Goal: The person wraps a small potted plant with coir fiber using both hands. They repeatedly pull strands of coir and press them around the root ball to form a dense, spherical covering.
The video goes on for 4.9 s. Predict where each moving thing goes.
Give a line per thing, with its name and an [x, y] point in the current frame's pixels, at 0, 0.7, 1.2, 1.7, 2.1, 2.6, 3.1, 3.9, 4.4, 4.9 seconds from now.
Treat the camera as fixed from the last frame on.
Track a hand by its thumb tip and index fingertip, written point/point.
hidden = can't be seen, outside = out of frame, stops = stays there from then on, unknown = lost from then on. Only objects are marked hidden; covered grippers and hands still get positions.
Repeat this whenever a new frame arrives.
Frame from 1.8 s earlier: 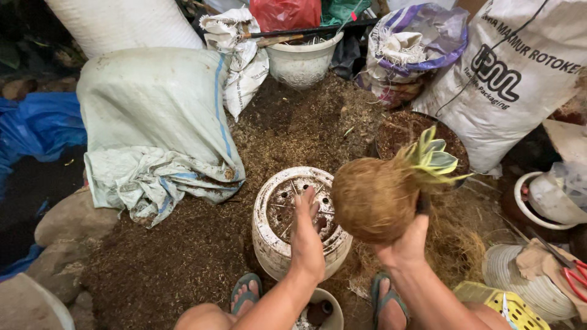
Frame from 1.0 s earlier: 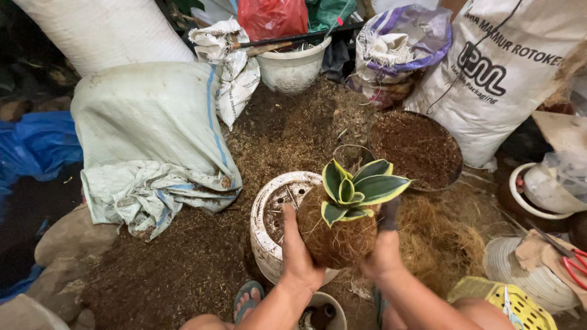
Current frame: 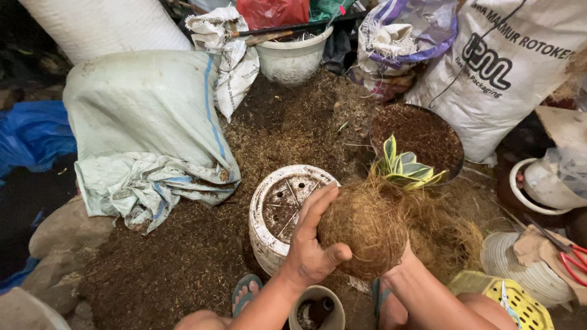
coir-wrapped root ball with variegated snake plant: [364, 227] [364, 225] [341, 221] [328, 231] [327, 239] [339, 246] [331, 227] [357, 216] [338, 228] [342, 229]
left hand: [339, 249]/[333, 190] [364, 285]/[323, 207] [291, 204]/[324, 189] [288, 199]/[327, 195] [295, 197]/[330, 200] [313, 197]/[343, 209] [294, 194]/[333, 190] [374, 262]/[316, 198] [289, 202]/[327, 197] [291, 208]/[332, 201]
right hand: [372, 198]/[352, 195] [381, 205]/[356, 199] [390, 201]/[371, 183] [365, 212]/[351, 201] [373, 224]/[344, 196] [379, 200]/[352, 199] [367, 228]/[351, 195] [398, 193]/[361, 192] [388, 201]/[376, 188] [354, 232]/[361, 187]

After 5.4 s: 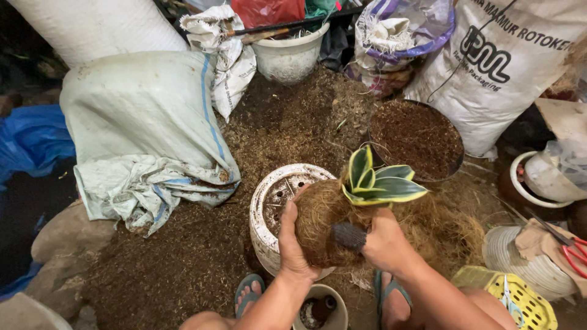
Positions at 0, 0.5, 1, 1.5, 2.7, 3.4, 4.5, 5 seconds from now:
coir-wrapped root ball with variegated snake plant: [337, 221] [325, 220] [353, 215] [348, 230] [338, 212] [336, 227] [346, 214] [326, 210]
left hand: [289, 202]/[313, 185] [276, 206]/[313, 194] [301, 212]/[313, 181] [350, 239]/[331, 191] [287, 205]/[294, 186] [265, 194]/[302, 185] [278, 201]/[335, 186] [279, 195]/[317, 185]
right hand: [334, 230]/[337, 200] [346, 226]/[356, 179] [386, 184]/[349, 180] [371, 193]/[344, 194] [385, 184]/[348, 180] [372, 196]/[355, 198] [384, 195]/[354, 191] [360, 220]/[362, 179]

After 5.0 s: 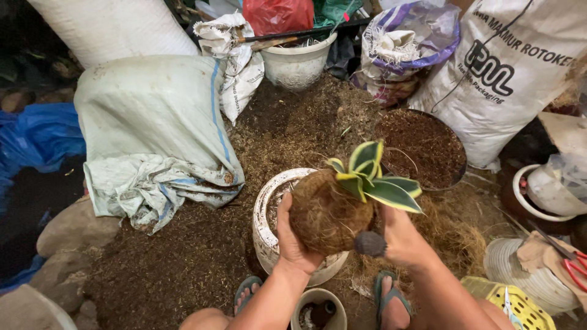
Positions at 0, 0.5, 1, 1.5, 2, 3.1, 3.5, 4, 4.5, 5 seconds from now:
coir-wrapped root ball with variegated snake plant: [332, 211] [332, 214] [331, 208] [329, 208] [326, 213] [349, 211] [348, 216] [357, 210] [348, 219] [357, 218]
left hand: [286, 194]/[324, 186] [288, 198]/[325, 191] [286, 202]/[319, 190] [284, 205]/[318, 195] [275, 202]/[314, 189] [309, 192]/[310, 172] [301, 186]/[340, 177] [293, 187]/[327, 179] [296, 189]/[340, 183] [297, 190]/[337, 184]
right hand: [365, 222]/[368, 182] [335, 234]/[342, 200] [327, 231]/[353, 189] [327, 243]/[362, 186] [400, 211]/[373, 178] [388, 193]/[353, 183] [379, 190]/[366, 180] [402, 188]/[374, 186] [396, 191]/[377, 186] [392, 180]/[375, 180]

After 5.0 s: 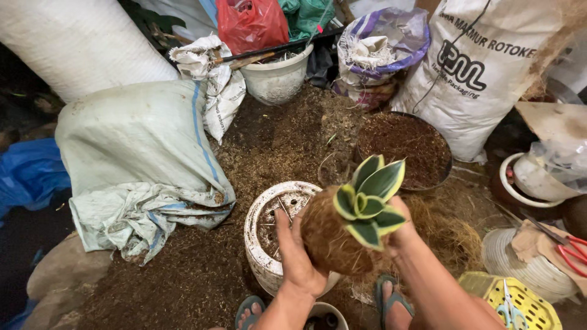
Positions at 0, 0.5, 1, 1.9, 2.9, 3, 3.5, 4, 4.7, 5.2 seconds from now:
coir-wrapped root ball with variegated snake plant: [342, 232] [327, 237] [339, 229] [339, 224] [274, 225] [274, 225] [274, 240] [290, 276] [253, 222] [282, 249]
left hand: [279, 212]/[319, 200] [282, 214]/[313, 202] [292, 231]/[321, 209] [293, 213]/[296, 208] [226, 203]/[258, 190] [227, 204]/[257, 191] [231, 210]/[261, 197] [251, 241]/[288, 221] [218, 194]/[241, 189] [249, 214]/[272, 211]
right hand: [372, 191]/[356, 192] [377, 183]/[338, 190] [384, 195]/[349, 198] [368, 193]/[341, 195] [381, 226]/[380, 206] [374, 229]/[372, 209] [345, 228]/[335, 231] [391, 119]/[382, 120] [305, 302]/[298, 295] [288, 199]/[283, 197]

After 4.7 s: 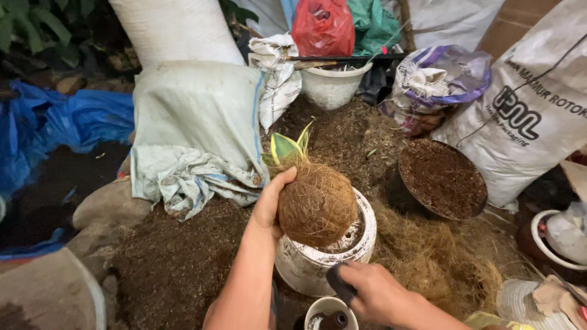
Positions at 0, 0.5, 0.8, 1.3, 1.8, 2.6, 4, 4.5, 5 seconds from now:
coir-wrapped root ball with variegated snake plant: [316, 204] [339, 234] [321, 212] [338, 225] [324, 198] [342, 221] [349, 220] [355, 230] [348, 228]
left hand: [293, 170]/[310, 172] [318, 194]/[334, 198] [302, 178]/[317, 182] [317, 186]/[334, 190] [297, 167]/[314, 169] [320, 187]/[333, 183] [344, 195]/[340, 188] [355, 204]/[347, 190] [356, 206]/[344, 193]
right hand: [344, 289]/[340, 281] [347, 193]/[341, 190] [355, 306]/[346, 290] [349, 192]/[345, 187] [357, 299]/[357, 288] [345, 217]/[335, 216] [339, 249]/[331, 237] [362, 203]/[357, 199] [380, 197]/[372, 188]

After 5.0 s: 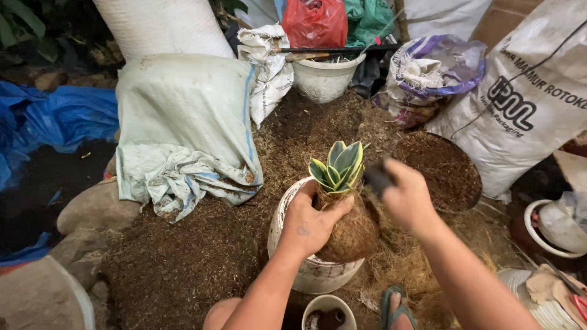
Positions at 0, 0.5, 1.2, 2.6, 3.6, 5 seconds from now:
coir-wrapped root ball with variegated snake plant: [344, 225] [334, 209] [336, 210] [341, 217] [363, 259] [342, 216]
left hand: [351, 202]/[339, 188] [303, 176]/[327, 176] [303, 178]/[323, 177] [321, 182]/[339, 186] [339, 214]/[357, 200] [311, 182]/[330, 179]
right hand: [375, 191]/[367, 182] [346, 285]/[347, 284] [368, 277]/[365, 273] [391, 232]/[385, 229] [371, 186]/[363, 177] [355, 299]/[351, 288]

